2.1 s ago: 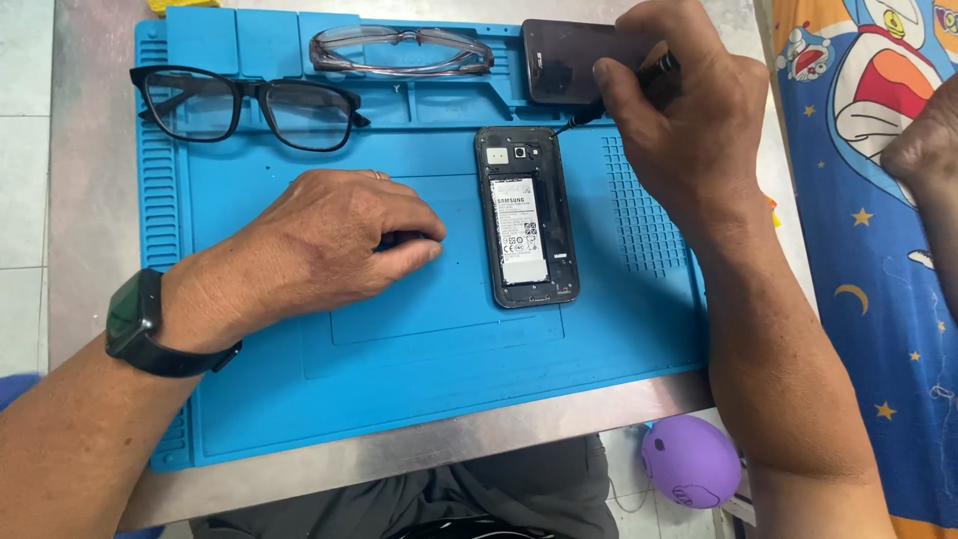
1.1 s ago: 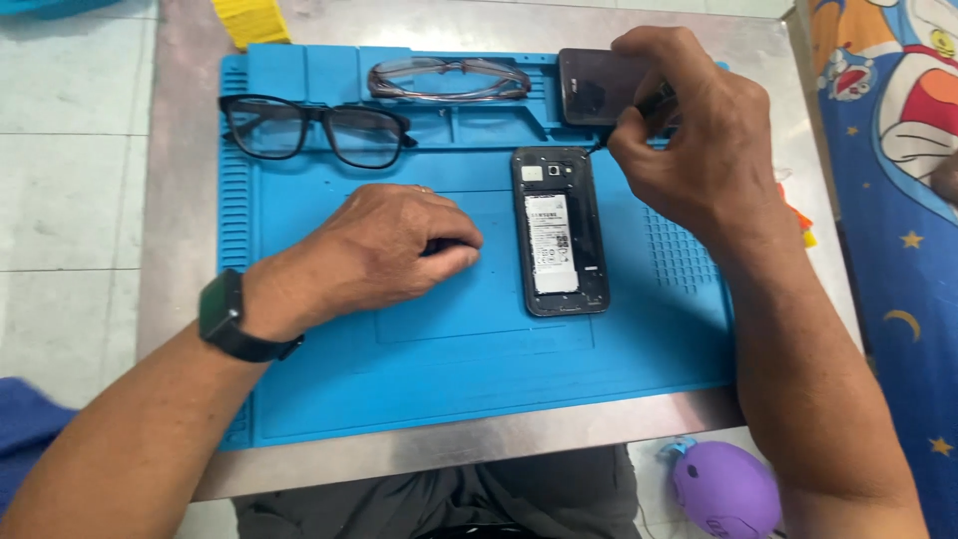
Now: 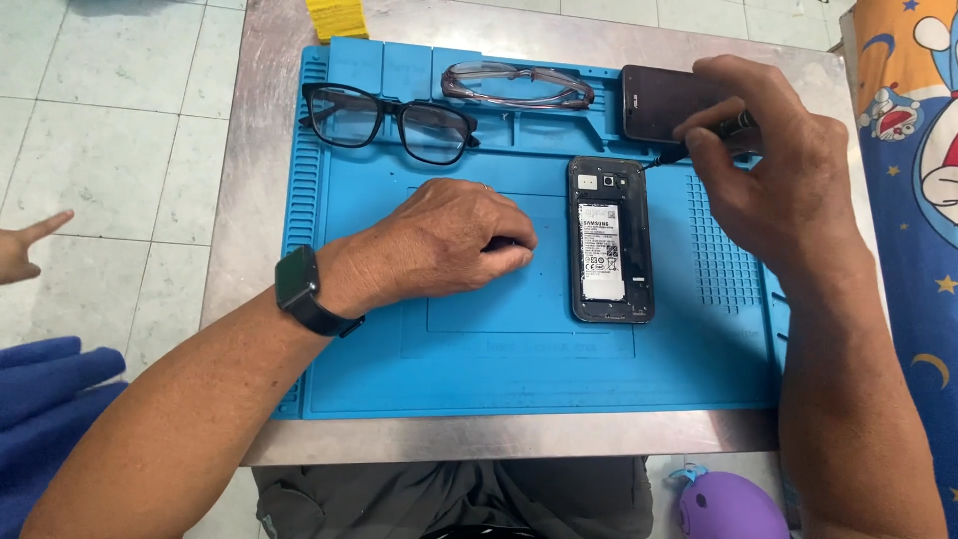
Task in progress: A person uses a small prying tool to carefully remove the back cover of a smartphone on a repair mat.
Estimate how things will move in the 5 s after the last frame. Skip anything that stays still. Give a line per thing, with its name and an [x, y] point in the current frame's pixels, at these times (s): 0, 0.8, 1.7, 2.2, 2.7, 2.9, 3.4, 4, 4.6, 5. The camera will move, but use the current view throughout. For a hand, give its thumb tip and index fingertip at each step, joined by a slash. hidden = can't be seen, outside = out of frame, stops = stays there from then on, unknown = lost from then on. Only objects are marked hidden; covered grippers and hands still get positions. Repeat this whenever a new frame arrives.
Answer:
small black screwdriver: [704, 138] [703, 150] hidden hidden hidden [697, 84] [664, 102] [694, 109] stops
left hand: [523, 249]/[528, 256] [228, 141]/[198, 112] [249, 198]/[252, 170] [233, 239]/[268, 237] [263, 215]/[289, 194] [239, 249]/[258, 235] [221, 273]/[242, 263] [365, 221]/[350, 165] [543, 162]/[578, 145] [533, 163]/[566, 151]

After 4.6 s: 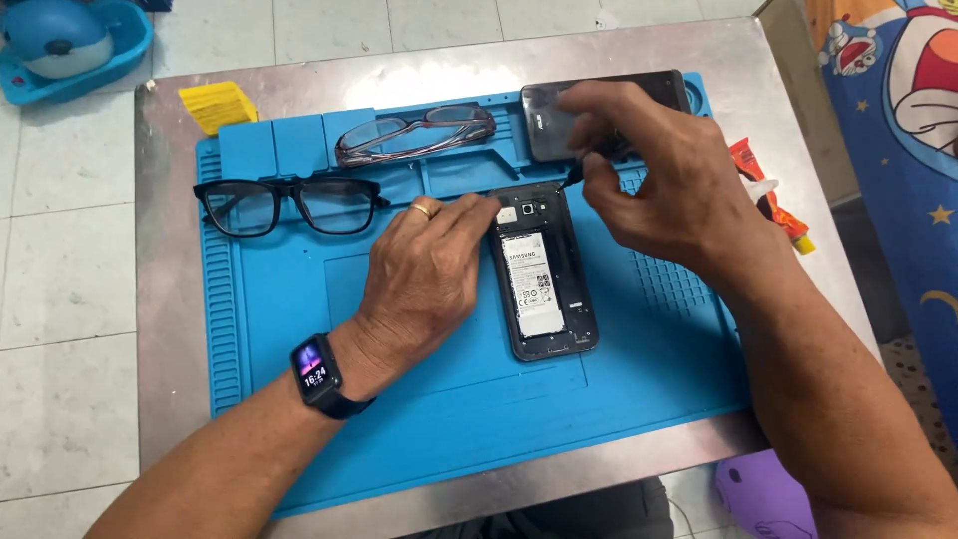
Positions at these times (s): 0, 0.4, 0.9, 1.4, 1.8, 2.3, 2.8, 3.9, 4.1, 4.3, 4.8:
small black screwdriver: [602, 154] [603, 151] [613, 148] [571, 167] [564, 173] [540, 159] [542, 171] [539, 171] [542, 171] stops
left hand: [463, 226]/[496, 201] [457, 226]/[488, 206] [451, 226]/[487, 216] stops
right hand: [596, 161]/[567, 106] [601, 152]/[583, 75] [584, 125]/[599, 75] [557, 147]/[561, 105] [546, 168]/[537, 124] [528, 134]/[514, 89] [514, 150]/[506, 116] [547, 181]/[495, 112] [527, 161]/[503, 111] [543, 166]/[507, 103] [523, 161]/[518, 108]

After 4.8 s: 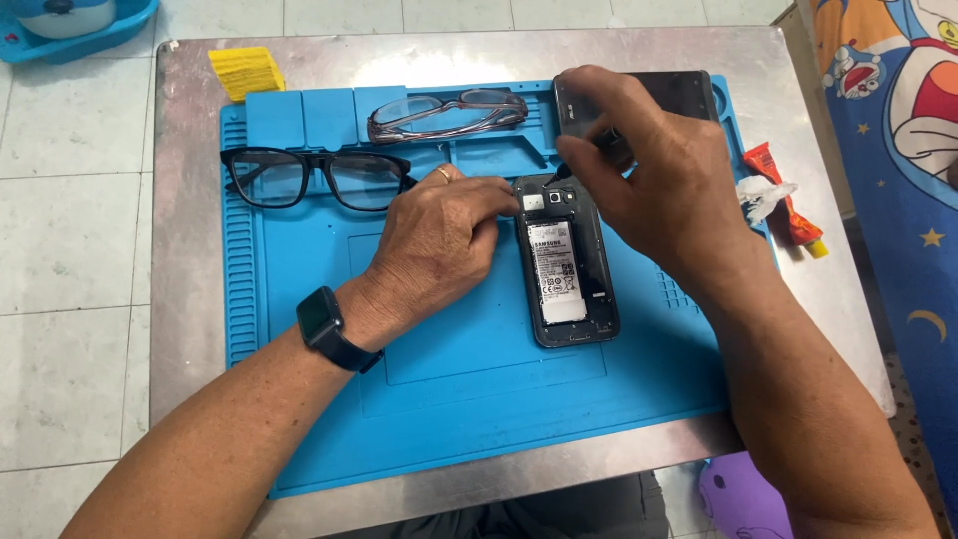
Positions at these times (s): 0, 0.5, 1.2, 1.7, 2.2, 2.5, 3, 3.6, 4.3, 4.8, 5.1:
small black screwdriver: [590, 154] [590, 151] [588, 156] [591, 154] [582, 154] [581, 159] [591, 150] [585, 168] [572, 162] [571, 160] [559, 158]
right hand: [564, 144]/[569, 88] [589, 151]/[577, 70] [562, 140]/[569, 89] [582, 142]/[571, 85] [584, 161]/[553, 83] [579, 156]/[549, 87] [568, 140]/[574, 81] [561, 160]/[545, 113] [552, 146]/[554, 95] [557, 146]/[554, 90] [541, 141]/[524, 87]

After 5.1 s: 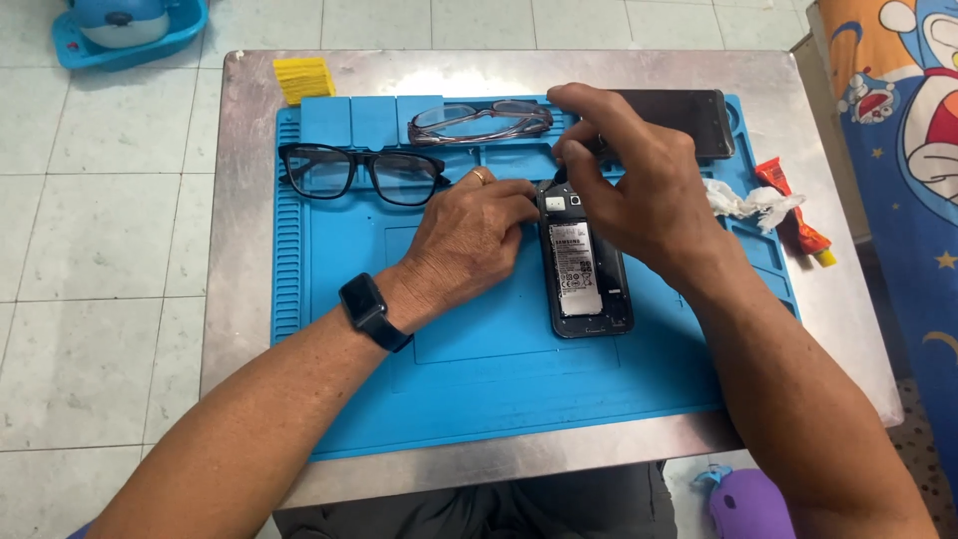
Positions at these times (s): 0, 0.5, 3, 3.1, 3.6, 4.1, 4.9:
small black screwdriver: [584, 159] [586, 166] hidden hidden hidden [540, 143] [578, 158]

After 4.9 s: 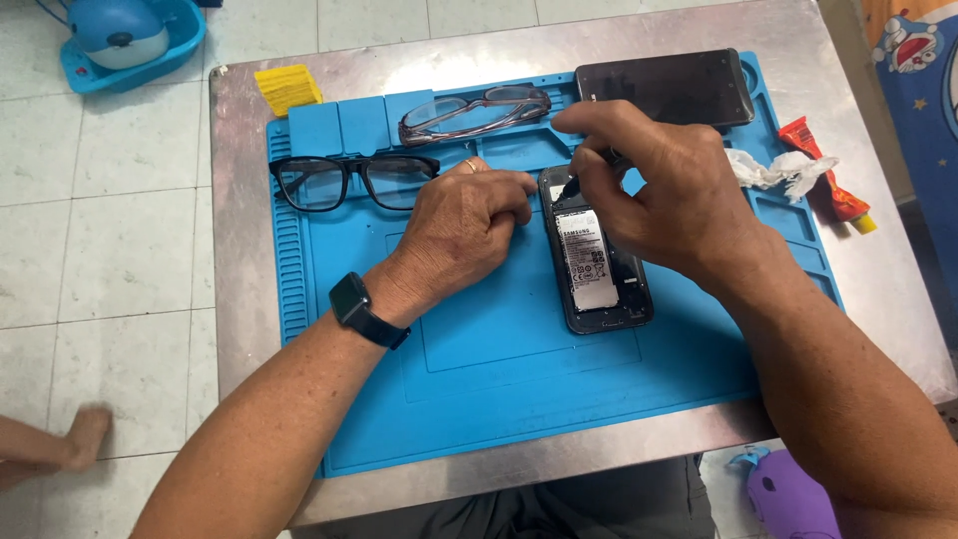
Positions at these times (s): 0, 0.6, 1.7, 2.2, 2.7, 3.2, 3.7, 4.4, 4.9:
small black screwdriver: [596, 168] [585, 168] [589, 175] [580, 176] [578, 178] [579, 175] [581, 179] stops
right hand: [583, 154]/[564, 121] [571, 168]/[546, 119] [553, 168]/[551, 116] [566, 176]/[541, 125] [568, 180]/[543, 129] [579, 166]/[542, 126] [557, 178]/[540, 131] [566, 158]/[564, 113] [551, 163]/[544, 130]

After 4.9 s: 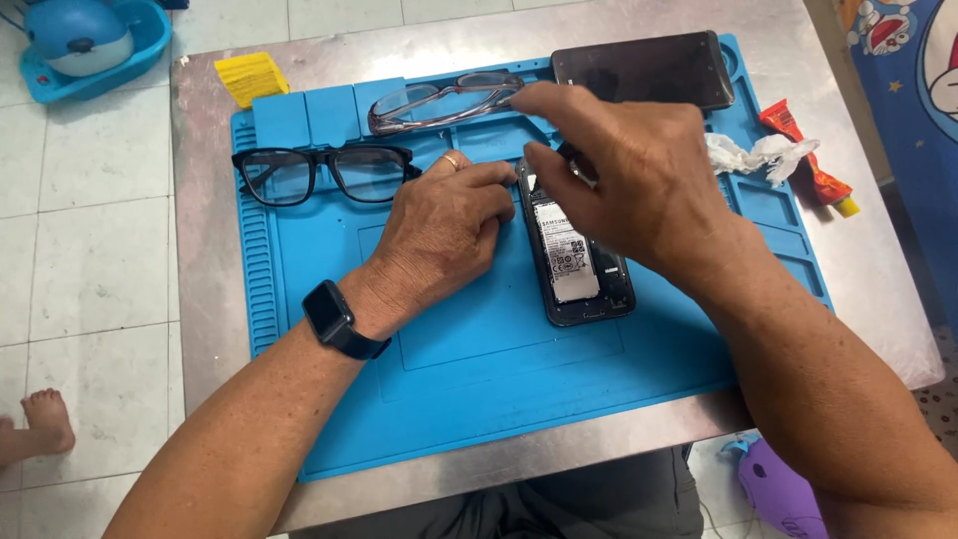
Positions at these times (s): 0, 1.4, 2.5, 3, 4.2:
right hand: [531, 143]/[523, 107] [546, 174]/[509, 92] [551, 158]/[526, 93] [556, 151]/[531, 92] [544, 162]/[506, 112]

